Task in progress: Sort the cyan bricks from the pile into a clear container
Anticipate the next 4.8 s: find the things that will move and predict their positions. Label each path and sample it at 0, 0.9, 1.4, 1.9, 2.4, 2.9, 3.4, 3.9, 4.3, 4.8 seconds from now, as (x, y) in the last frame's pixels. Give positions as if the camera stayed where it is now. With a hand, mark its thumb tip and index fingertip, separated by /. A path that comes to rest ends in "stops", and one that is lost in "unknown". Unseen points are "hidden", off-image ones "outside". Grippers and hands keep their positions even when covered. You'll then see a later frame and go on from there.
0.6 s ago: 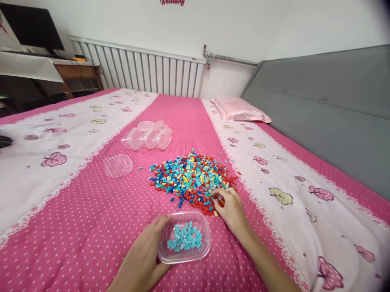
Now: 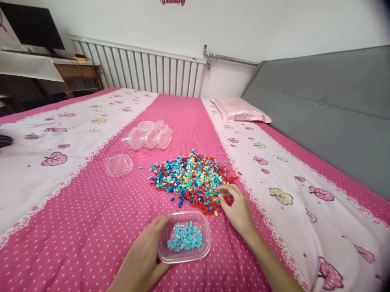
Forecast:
small cyan brick: hidden hidden hidden hidden hidden hidden hidden (215, 193) (208, 201) (198, 213)
right hand: (221, 195)/(216, 190) (176, 238)/(165, 241) (185, 230)/(169, 232) (226, 190)/(221, 190) (214, 194)/(213, 192) (214, 194)/(211, 192) (216, 195)/(215, 196) (215, 193)/(220, 196) (220, 191)/(219, 187) (215, 193)/(211, 192)

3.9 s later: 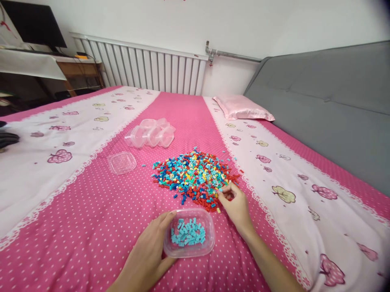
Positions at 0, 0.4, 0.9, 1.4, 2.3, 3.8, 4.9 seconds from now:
small cyan brick: (217, 190) (211, 198) (201, 209) (188, 225) hidden hidden hidden
right hand: (218, 190)/(222, 194) (222, 188)/(221, 185) (217, 190)/(213, 189) (196, 221)/(190, 225) (206, 205)/(200, 206) (218, 193)/(216, 192) (223, 188)/(223, 190)

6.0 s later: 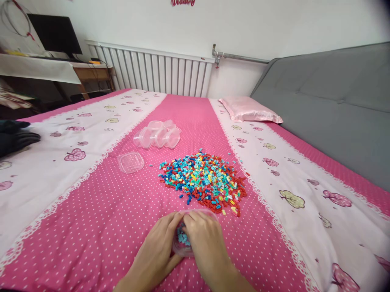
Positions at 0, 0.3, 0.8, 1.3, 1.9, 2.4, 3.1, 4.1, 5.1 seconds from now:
small cyan brick: hidden hidden hidden hidden hidden hidden (214, 196) (200, 212) hidden
right hand: (190, 225)/(183, 224) (188, 225)/(182, 225) (190, 222)/(188, 229) (237, 188)/(231, 188) (221, 195)/(215, 192) (220, 194)/(216, 193) (219, 196)/(215, 197) (203, 211)/(202, 211) (193, 218)/(192, 220)

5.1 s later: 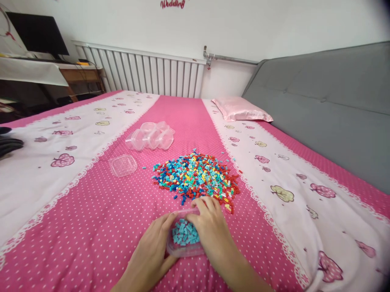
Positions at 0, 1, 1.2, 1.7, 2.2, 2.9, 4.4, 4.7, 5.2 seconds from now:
right hand: (188, 219)/(187, 222) (196, 214)/(191, 222) (197, 216)/(189, 221) (215, 198)/(205, 202) (215, 190)/(210, 189) (209, 191)/(208, 191) (188, 218)/(189, 221) (189, 217)/(188, 222) (192, 215)/(190, 220)

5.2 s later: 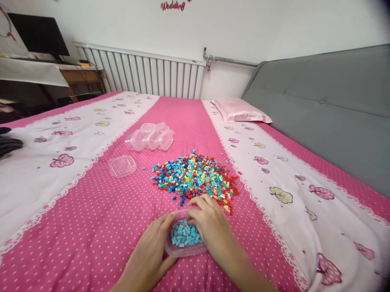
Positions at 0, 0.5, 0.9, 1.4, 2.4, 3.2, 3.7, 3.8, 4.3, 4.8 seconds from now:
right hand: (191, 215)/(188, 220) (223, 192)/(217, 193) (215, 195)/(208, 190) (213, 191)/(205, 186) (214, 191)/(212, 191) (211, 191)/(207, 190) (212, 188)/(209, 190) (214, 186)/(211, 188) (196, 215)/(198, 222) (195, 216)/(192, 227)

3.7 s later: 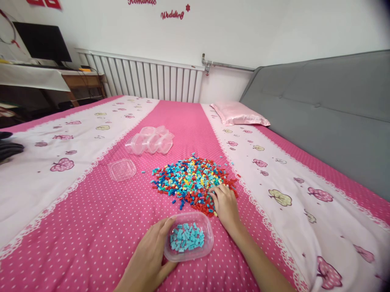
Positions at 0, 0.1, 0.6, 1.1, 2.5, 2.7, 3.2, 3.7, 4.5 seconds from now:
right hand: (212, 191)/(209, 193) (214, 189)/(210, 191) (195, 219)/(197, 226) (194, 220)/(192, 231) (197, 233)/(193, 234) (196, 235)/(192, 235) (198, 232)/(192, 231) (197, 233)/(194, 234) (199, 224)/(199, 226)

